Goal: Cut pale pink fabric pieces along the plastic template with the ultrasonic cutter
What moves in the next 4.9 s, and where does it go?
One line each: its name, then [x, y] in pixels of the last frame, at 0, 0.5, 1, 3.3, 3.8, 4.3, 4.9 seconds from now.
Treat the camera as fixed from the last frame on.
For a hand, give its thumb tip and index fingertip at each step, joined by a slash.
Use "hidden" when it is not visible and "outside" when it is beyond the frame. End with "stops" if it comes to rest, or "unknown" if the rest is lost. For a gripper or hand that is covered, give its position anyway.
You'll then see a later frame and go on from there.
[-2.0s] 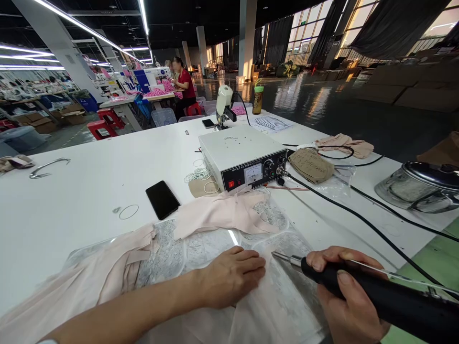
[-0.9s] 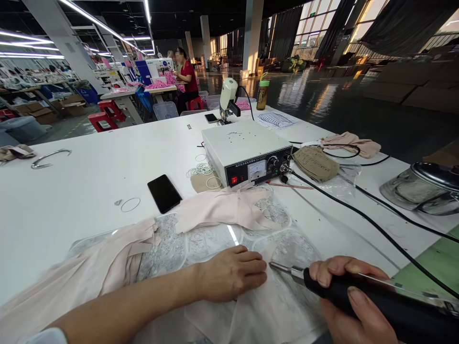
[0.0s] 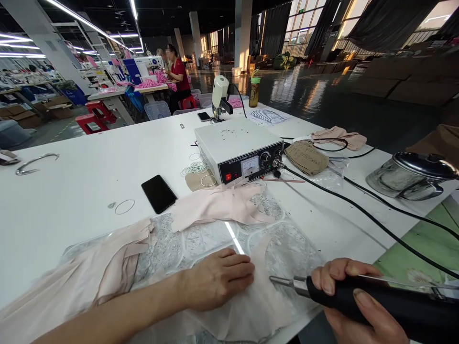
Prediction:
black ultrasonic cutter: [369, 298] [373, 297] [381, 297] [356, 305] [352, 304] [352, 291] [351, 289]
left hand: [248, 283]/[253, 282] [245, 273]/[254, 272] [259, 280]/[266, 281] [257, 282]/[260, 278] stops
right hand: [362, 284]/[355, 279] [359, 280]/[352, 273] [359, 278]/[351, 271] [362, 293]/[355, 290] [353, 291]/[353, 292] [346, 278]/[344, 279] [344, 276]/[343, 277]

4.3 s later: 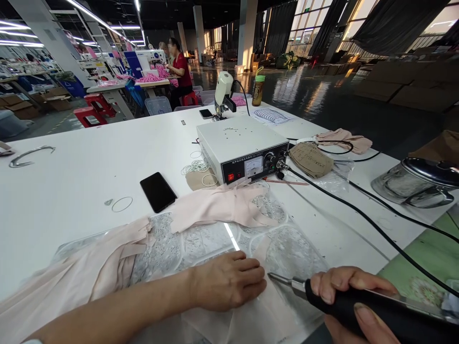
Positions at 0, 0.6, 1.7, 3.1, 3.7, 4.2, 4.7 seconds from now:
black ultrasonic cutter: [367, 308] [367, 304] [381, 311] [364, 311] [355, 304] [367, 309] outside
left hand: [262, 290]/[262, 287] [260, 288]/[261, 285] [260, 288]/[261, 284] [259, 288]/[258, 284] [259, 289]/[257, 285] [257, 290]/[260, 284] [243, 304]/[244, 297]
right hand: [362, 294]/[358, 293] [359, 291]/[356, 290] [357, 286]/[354, 289] [353, 292]/[352, 293] [343, 286]/[342, 284] [342, 280]/[345, 279] [374, 288]/[376, 281]

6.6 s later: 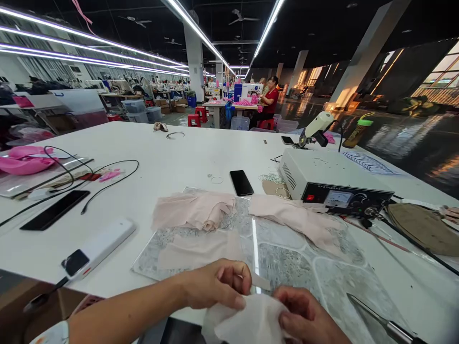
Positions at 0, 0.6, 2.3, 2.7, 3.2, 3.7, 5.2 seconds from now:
pale pink fabric piece: [247, 318] [226, 225] [186, 212] hidden hidden hidden hidden
pale pink fabric piece: [201, 251] [201, 251] [222, 249] [198, 203] [194, 197] [193, 201] [193, 201]
left hand: [246, 314]/[244, 295] [203, 225]/[202, 225] [187, 237]/[192, 238] [173, 203]/[178, 207] [168, 182]/[177, 186] [188, 200]/[193, 196] [274, 216]/[272, 220]

